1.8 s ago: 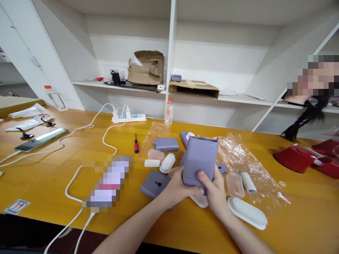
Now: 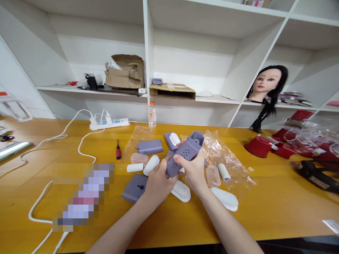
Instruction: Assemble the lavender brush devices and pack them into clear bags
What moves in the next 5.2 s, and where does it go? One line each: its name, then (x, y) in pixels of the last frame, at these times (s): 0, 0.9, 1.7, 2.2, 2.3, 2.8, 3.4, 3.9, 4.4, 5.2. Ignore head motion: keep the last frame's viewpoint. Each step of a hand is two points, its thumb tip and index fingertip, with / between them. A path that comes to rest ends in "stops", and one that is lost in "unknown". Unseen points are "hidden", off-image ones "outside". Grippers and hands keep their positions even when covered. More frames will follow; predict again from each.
lavender brush device body: (185, 153) (184, 159) (162, 150) (165, 154) (163, 153) (170, 161) (159, 154) (154, 157) (160, 163) (162, 171)
white oval brush head: (180, 190) (180, 190) (180, 190) (180, 190) (180, 190) (180, 190) (176, 188) (185, 171) (182, 160) (175, 162)
clear plastic cap: hidden hidden hidden (189, 174) (204, 185) stops
left hand: (177, 173)/(172, 159) (175, 175)/(173, 158) (168, 169)/(169, 158) (166, 167)/(167, 164) (163, 166)/(166, 164) (164, 167)/(167, 166) (155, 157)/(157, 155) (154, 158)/(163, 155) (150, 156)/(162, 157) (157, 162)/(162, 162)
right hand: (175, 155)/(187, 140) (169, 169)/(176, 156) (181, 158)/(180, 146) (183, 174)/(182, 168) (193, 170)/(190, 166) (195, 169)/(193, 165) (174, 194)/(172, 178) (184, 165)/(180, 161) (183, 147)/(174, 155) (174, 155)/(173, 151)

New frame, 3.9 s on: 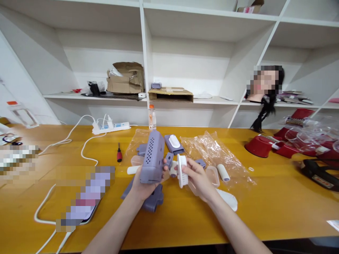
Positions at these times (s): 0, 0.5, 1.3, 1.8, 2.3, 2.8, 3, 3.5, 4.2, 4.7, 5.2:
lavender brush device body: (153, 158) (159, 164) (160, 171) (159, 171) (160, 171) (160, 173) (160, 174) (160, 172) (163, 177) (161, 176) (157, 176)
white oval brush head: (182, 171) (179, 160) (171, 162) (172, 164) (171, 165) (171, 165) (171, 165) (169, 165) (168, 165) (169, 164) (166, 163)
left hand: (152, 159)/(162, 156) (149, 158)/(160, 158) (155, 163)/(160, 163) (155, 162)/(160, 160) (154, 161)/(161, 161) (157, 166)/(161, 162) (158, 167)/(163, 163) (157, 160)/(163, 157) (158, 166)/(163, 161) (158, 165)/(163, 160) (156, 166)/(158, 167)
right hand: (181, 165)/(178, 162) (179, 147)/(172, 155) (172, 156)/(171, 152) (171, 157)/(171, 153) (169, 159)/(170, 154) (170, 158)/(170, 151) (170, 157)/(170, 153) (169, 156)/(169, 153) (168, 156)/(168, 153) (168, 156)/(169, 152) (166, 161)/(166, 164)

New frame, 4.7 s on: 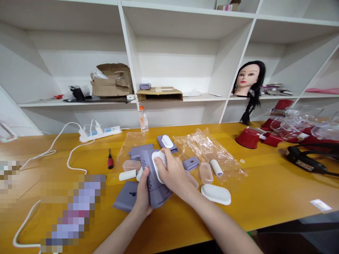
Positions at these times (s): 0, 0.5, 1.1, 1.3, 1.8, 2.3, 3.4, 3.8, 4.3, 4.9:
lavender brush device body: (154, 178) (149, 179) (155, 179) (157, 181) (154, 175) (134, 168) (139, 168) (142, 169) (140, 163) (157, 189)
white oval brush head: (159, 166) (156, 165) (160, 168) (161, 167) (159, 165) (136, 156) (142, 157) (145, 158) (139, 155) (159, 182)
white lint roller: hidden (173, 166) (173, 166) (173, 166) (173, 166) (173, 166) (173, 166) (173, 166) (172, 168) (175, 148)
left hand: (149, 168)/(155, 162) (147, 169)/(150, 169) (152, 168)/(156, 163) (153, 170)/(156, 165) (147, 162)/(157, 159) (123, 157)/(139, 149) (128, 157)/(143, 152) (131, 157)/(148, 152) (130, 156)/(143, 149) (155, 175)/(166, 171)
right hand: (158, 157)/(159, 153) (156, 162)/(157, 166) (159, 154)/(160, 156) (160, 155)/(161, 157) (171, 152)/(170, 153) (195, 154)/(196, 157) (185, 163)/(186, 161) (188, 188)/(184, 177) (176, 177)/(173, 164) (180, 155)/(173, 143)

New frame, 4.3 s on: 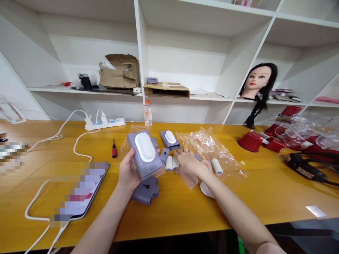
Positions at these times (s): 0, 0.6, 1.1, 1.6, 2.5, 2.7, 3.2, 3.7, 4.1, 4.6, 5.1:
lavender brush device body: (145, 155) (160, 180) (161, 183) (162, 183) (162, 181) (162, 181) (163, 180) (164, 182) (162, 187) (161, 183) (161, 181)
white oval brush head: (145, 147) (162, 173) (163, 180) (163, 187) (164, 186) (164, 187) (165, 183) (166, 188) (162, 191) (161, 181) (162, 179)
white lint roller: (176, 162) (183, 142) (184, 150) (186, 158) (184, 156) (185, 157) (189, 154) (183, 157) (186, 162) (183, 155) (180, 154)
left hand: (136, 147)/(148, 141) (159, 167)/(169, 165) (160, 173)/(169, 170) (160, 180)/(167, 172) (162, 180)/(170, 169) (162, 179)/(170, 169) (163, 176)/(170, 167) (162, 180)/(171, 168) (159, 182)/(168, 172) (157, 174)/(159, 170) (158, 172)/(164, 166)
right hand: (177, 172)/(175, 159) (185, 150)/(179, 138) (180, 151)/(176, 147) (181, 158)/(173, 145) (181, 160)/(171, 147) (181, 160)/(172, 149) (179, 158)/(172, 147) (176, 158)/(169, 153) (174, 154)/(167, 156) (173, 159)/(170, 156) (175, 151)/(173, 157)

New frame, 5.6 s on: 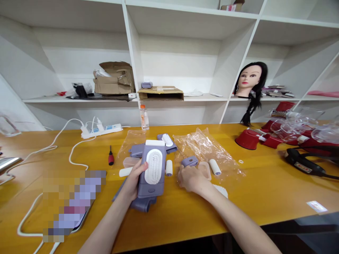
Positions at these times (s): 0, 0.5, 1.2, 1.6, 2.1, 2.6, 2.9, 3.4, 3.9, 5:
lavender brush device body: (152, 170) (156, 183) (158, 184) (157, 184) (158, 184) (150, 168) (155, 166) (161, 165) (174, 162) (171, 179)
white oval brush head: (154, 167) (160, 182) (161, 185) (159, 184) (161, 182) (150, 161) (154, 159) (161, 158) (176, 155) (174, 172)
white lint roller: (155, 143) (167, 153) (167, 155) (166, 154) (167, 154) (152, 143) (152, 142) (154, 141) (167, 138) (181, 151)
clear plastic cap: (182, 179) (166, 150) (167, 153) (166, 153) (168, 153) (151, 142) (151, 141) (153, 141) (166, 137) (181, 150)
left hand: (150, 162)/(153, 156) (155, 174)/(162, 166) (157, 177)/(164, 166) (154, 176)/(163, 168) (159, 174)/(166, 168) (145, 157)/(156, 156) (145, 157)/(158, 154) (150, 157)/(160, 156) (154, 154)/(156, 152) (169, 176)/(171, 165)
right hand: (184, 184)/(181, 178) (169, 151)/(163, 137) (167, 157)/(158, 143) (167, 158)/(158, 143) (168, 156)/(160, 146) (175, 151)/(172, 157) (166, 156)/(162, 158) (166, 155)/(164, 158) (180, 151)/(178, 154) (219, 163)/(219, 160)

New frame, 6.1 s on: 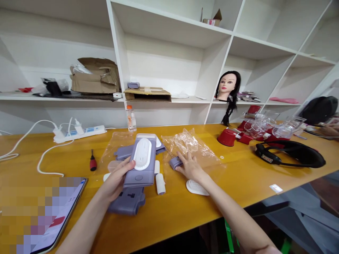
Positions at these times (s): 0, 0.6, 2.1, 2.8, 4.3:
lavender brush device body: (141, 162) (128, 156) (130, 154) (130, 155) (152, 167)
white oval brush head: (142, 154) (127, 146) (128, 145) (129, 146) (152, 159)
white oval brush head: (198, 188) (198, 188) (196, 186) (174, 186) (176, 195)
white lint roller: (146, 137) (131, 129) (131, 130) (132, 130) (160, 140)
clear plastic cap: (146, 135) (131, 127) (131, 128) (132, 130) (160, 139)
small lavender end piece: (176, 162) (177, 156) (151, 169) (151, 169) hidden
clear plastic bag: (191, 146) (191, 146) (191, 146) (191, 146) (194, 153)
left hand: (138, 161)/(141, 157) (122, 154)/(127, 153) (124, 153)/(129, 151) (125, 154)/(130, 153) (147, 166)/(151, 159)
right hand: (177, 167)/(178, 153) (183, 159)/(178, 150) (196, 191)/(188, 175) (171, 191)/(175, 191) (196, 173)/(197, 173)

